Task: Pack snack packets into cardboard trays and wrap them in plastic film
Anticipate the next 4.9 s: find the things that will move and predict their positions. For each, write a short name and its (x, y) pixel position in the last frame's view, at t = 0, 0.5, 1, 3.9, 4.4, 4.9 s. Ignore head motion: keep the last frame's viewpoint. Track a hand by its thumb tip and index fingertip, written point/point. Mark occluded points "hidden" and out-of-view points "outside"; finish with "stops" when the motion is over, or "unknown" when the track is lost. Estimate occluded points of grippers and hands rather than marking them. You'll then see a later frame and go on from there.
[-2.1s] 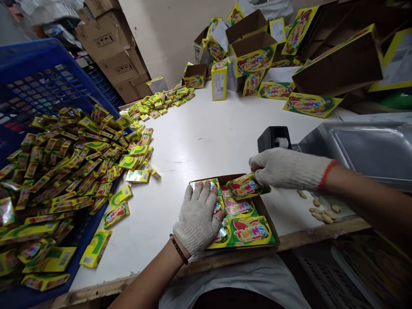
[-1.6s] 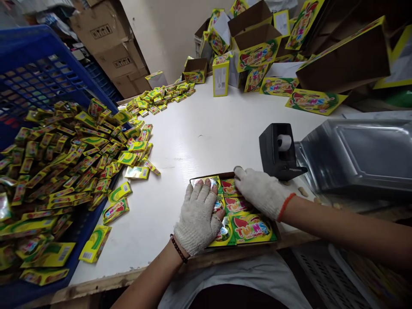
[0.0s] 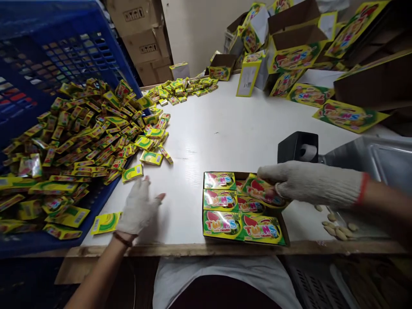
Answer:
yellow-green snack packet: (264, 191) (245, 203) (251, 204) (251, 204) (251, 204) hidden
yellow-green snack packet: (106, 223) (116, 222) (157, 209) hidden hidden hidden
yellow-green snack packet: (151, 158) (151, 158) (151, 158) hidden (231, 151) (223, 181)
yellow-green snack packet: (166, 154) (166, 154) (166, 154) (163, 150) (192, 158) (222, 171)
left hand: (160, 193)/(151, 179) (125, 223)/(114, 210) (174, 225)/(154, 179) (169, 150)/(164, 148) (186, 167)/(186, 175) (207, 172)/(203, 160)
right hand: (269, 188)/(263, 190) (247, 193)/(239, 194) (223, 184)/(204, 175) unknown

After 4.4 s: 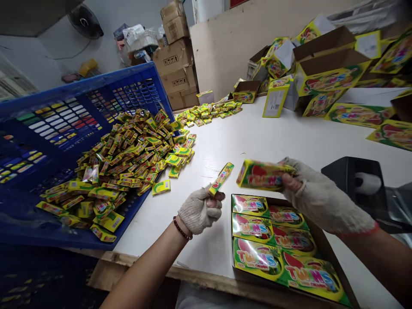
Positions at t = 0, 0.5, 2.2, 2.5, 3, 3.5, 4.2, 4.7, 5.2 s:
yellow-green snack packet: (264, 175) (256, 206) (304, 224) (281, 209) (285, 212) stops
yellow-green snack packet: (221, 179) (253, 195) (250, 205) (250, 205) (250, 205) (250, 205) (250, 205) (250, 205) hidden
yellow-green snack packet: (161, 186) (161, 186) (161, 186) (161, 186) (161, 186) (175, 190) (255, 221) hidden hidden
yellow-green snack packet: hidden (175, 172) (175, 172) (175, 172) (175, 172) (175, 172) (175, 172) (169, 169) (256, 202)
left hand: (218, 187)/(216, 195) (239, 194)/(234, 181) (313, 295)/(290, 255) outside/(312, 262) (220, 215)/(219, 199) (176, 194)/(174, 185) (252, 203)/(264, 212) (182, 171)/(175, 165) (241, 197)/(241, 207)
right hand: (272, 173)/(267, 171) (268, 209)/(262, 186) (331, 238)/(309, 227) (299, 215)/(289, 209) (301, 223)/(282, 214) (294, 225)/(280, 217) (278, 224)/(253, 197) unknown

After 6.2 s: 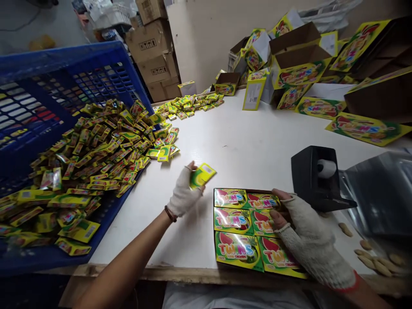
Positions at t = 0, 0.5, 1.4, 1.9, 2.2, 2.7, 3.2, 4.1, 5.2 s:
yellow-green snack packet: (202, 175) (244, 201) hidden hidden hidden hidden hidden hidden hidden
clear plastic cover: hidden hidden outside outside outside outside outside (327, 176) (259, 234)
left hand: (204, 184)/(194, 164) (241, 184)/(238, 173) (282, 248)/(265, 207) (279, 245)/(264, 207) (281, 246)/(263, 208) (264, 231)/(258, 206) (268, 232)/(257, 207) (258, 173)/(228, 121) (254, 214)/(252, 204)
right hand: (272, 209)/(272, 188) (270, 184)/(265, 187) (379, 193)/(377, 192) outside outside outside outside outside (270, 200)/(263, 196)

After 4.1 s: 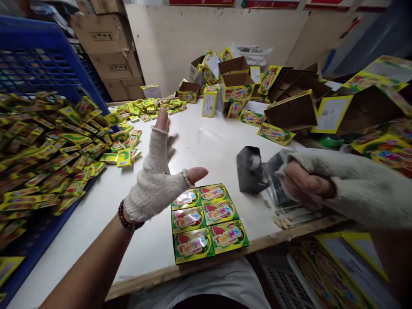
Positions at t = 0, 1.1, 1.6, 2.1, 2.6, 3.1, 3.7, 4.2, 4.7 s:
clear plastic cover: (235, 163) (209, 219) (209, 219) (210, 217) (209, 219) (210, 220) (211, 220) stops
strip of clear tape: hidden hidden hidden hidden (268, 183) (263, 187) (254, 202) (232, 204) hidden
left hand: (199, 166)/(175, 125) (207, 205)/(207, 197) (232, 215)/(230, 194) (240, 229)/(231, 195) (242, 230)/(231, 196) (242, 230)/(230, 196) (245, 231)/(231, 195) (229, 208)/(230, 194) (235, 236)/(241, 216)
right hand: (275, 176)/(294, 185) (219, 190)/(215, 188) (241, 230)/(236, 219) (253, 215)/(253, 189) (270, 182)/(268, 179) (266, 181)/(265, 186) (251, 199)/(256, 208) (236, 210)/(244, 209) unknown

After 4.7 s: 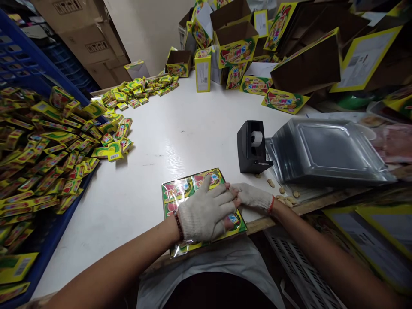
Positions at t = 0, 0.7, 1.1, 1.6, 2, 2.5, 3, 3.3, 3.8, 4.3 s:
cardboard display tray: (203, 210) (205, 181) (205, 181) (204, 182) (204, 183) (205, 181) (186, 180) (187, 177) stops
clear plastic cover: (203, 209) (206, 178) (205, 180) (206, 180) (206, 181) (206, 179) (188, 178) (189, 175) stops
strip of clear tape: hidden (259, 157) (261, 177) (241, 206) (210, 210) hidden hidden hidden hidden hidden
left hand: (231, 224)/(239, 202) (207, 207)/(215, 201) (195, 212)/(197, 217) (189, 218)/(192, 226) (197, 222)/(208, 207) (205, 207)/(205, 211) (164, 179)/(158, 174) (165, 186)/(159, 192) (178, 194)/(171, 200) (172, 201)/(169, 210)

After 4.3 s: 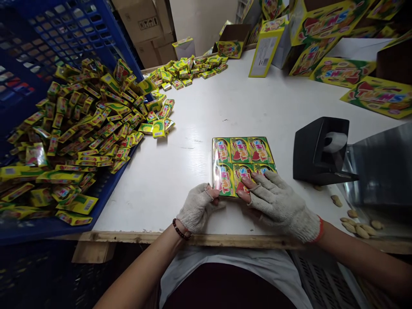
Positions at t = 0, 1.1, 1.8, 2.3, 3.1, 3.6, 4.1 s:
cardboard display tray: (243, 167) (242, 168) (240, 170) (243, 170) (244, 157) stops
clear plastic cover: (243, 167) (242, 167) (240, 170) (243, 169) (244, 155) stops
strip of clear tape: hidden hidden hidden hidden hidden (346, 160) (312, 197)
left hand: (222, 189)/(213, 197) (214, 190)/(211, 199) (219, 208)/(208, 186) (220, 200)/(220, 186) (233, 181)/(235, 180) (226, 180)/(234, 181) (219, 183)/(233, 183)
right hand: (248, 204)/(234, 191) (222, 183)/(214, 165) (222, 185)/(212, 169) (226, 189)/(217, 171) (281, 174)/(273, 157) (348, 161)/(341, 160) (309, 185)/(308, 199)

